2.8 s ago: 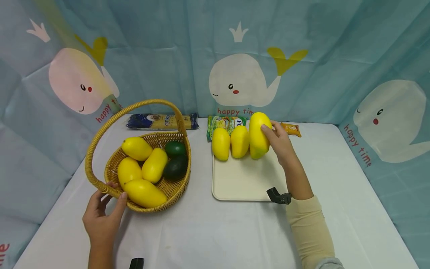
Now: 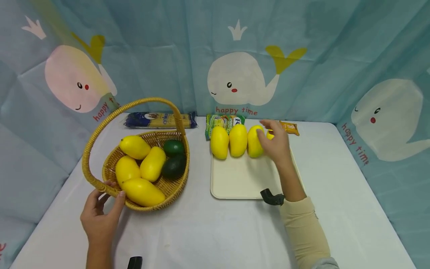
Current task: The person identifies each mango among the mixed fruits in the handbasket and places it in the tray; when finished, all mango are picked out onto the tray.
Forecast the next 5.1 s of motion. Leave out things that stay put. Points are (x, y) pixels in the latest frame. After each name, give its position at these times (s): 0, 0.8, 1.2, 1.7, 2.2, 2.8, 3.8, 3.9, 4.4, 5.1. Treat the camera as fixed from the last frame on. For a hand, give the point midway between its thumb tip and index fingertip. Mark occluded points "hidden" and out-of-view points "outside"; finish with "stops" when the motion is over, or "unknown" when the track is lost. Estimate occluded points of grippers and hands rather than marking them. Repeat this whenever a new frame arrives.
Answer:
yellow mango: (143, 192) (139, 190) (140, 191) (140, 191) (141, 186) (146, 189) (153, 191) (154, 188) (166, 180) (190, 175)
right hand: (255, 126) (134, 193) (133, 192) (134, 192) (133, 186) (138, 184) (146, 190) (150, 188) (168, 183) (189, 177)

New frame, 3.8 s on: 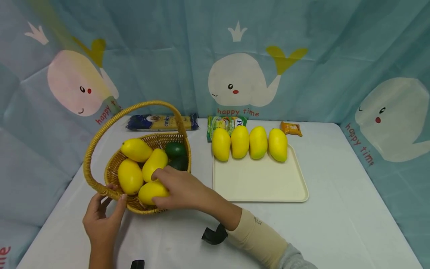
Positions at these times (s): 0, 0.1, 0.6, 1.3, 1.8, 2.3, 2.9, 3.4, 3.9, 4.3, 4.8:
yellow mango: (154, 194) (155, 191) (167, 183) (191, 178) (210, 175) (221, 180) stops
right hand: (148, 193) (152, 191) (169, 186) (190, 179) (210, 173) (220, 175) (224, 176) (226, 175) (226, 174) (229, 170) (205, 163)

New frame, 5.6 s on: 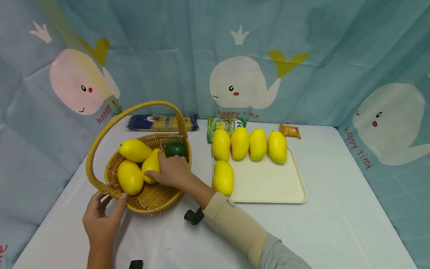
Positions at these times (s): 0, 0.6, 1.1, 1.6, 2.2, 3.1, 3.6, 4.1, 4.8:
yellow mango: (152, 165) (149, 160) (147, 160) (147, 155) (154, 156) (186, 159) (213, 160) (237, 154) (245, 173)
right hand: (148, 166) (143, 159) (142, 156) (143, 153) (151, 154) (184, 156) (211, 156) (235, 151) (243, 169)

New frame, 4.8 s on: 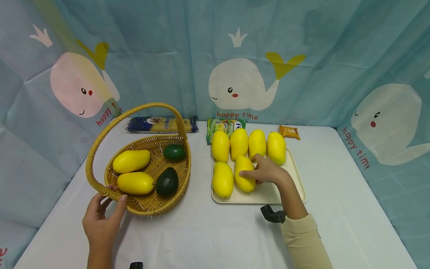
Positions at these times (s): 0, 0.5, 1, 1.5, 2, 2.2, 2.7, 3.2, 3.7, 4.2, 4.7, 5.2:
yellow mango: (135, 183) (135, 183) (135, 183) (135, 183) (135, 183) (135, 183) (130, 179) (130, 178) (132, 167) (139, 167) (146, 171) (157, 173)
right hand: (242, 170) (238, 172) (242, 168) (231, 158) (156, 185) (136, 192) (128, 185) (128, 180) (129, 166) (140, 161) (146, 163) (157, 167)

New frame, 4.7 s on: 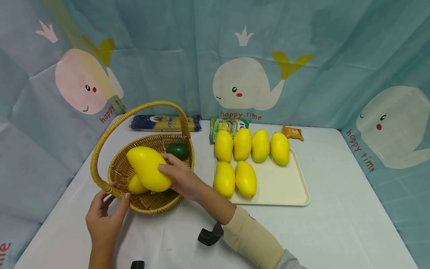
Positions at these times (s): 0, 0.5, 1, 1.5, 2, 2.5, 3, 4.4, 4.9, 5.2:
yellow mango: (150, 169) (161, 171) (176, 175) (200, 167) (225, 162) (247, 157) (264, 167) (266, 180) stops
right hand: (150, 161) (161, 166) (176, 169) (201, 159) (227, 157) (251, 153) (267, 160) (271, 168) (207, 170) (156, 186)

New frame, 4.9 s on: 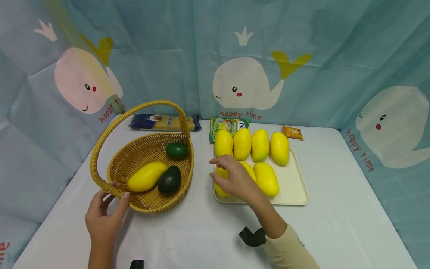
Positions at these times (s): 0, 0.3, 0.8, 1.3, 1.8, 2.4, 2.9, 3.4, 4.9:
yellow mango: (147, 176) (147, 176) (147, 176) (145, 175) (147, 178) (146, 175) (157, 174) (173, 175) (234, 159)
right hand: (207, 169) (156, 186) (149, 183) (128, 180) (135, 182) (134, 176) (146, 175) (165, 175) (226, 159)

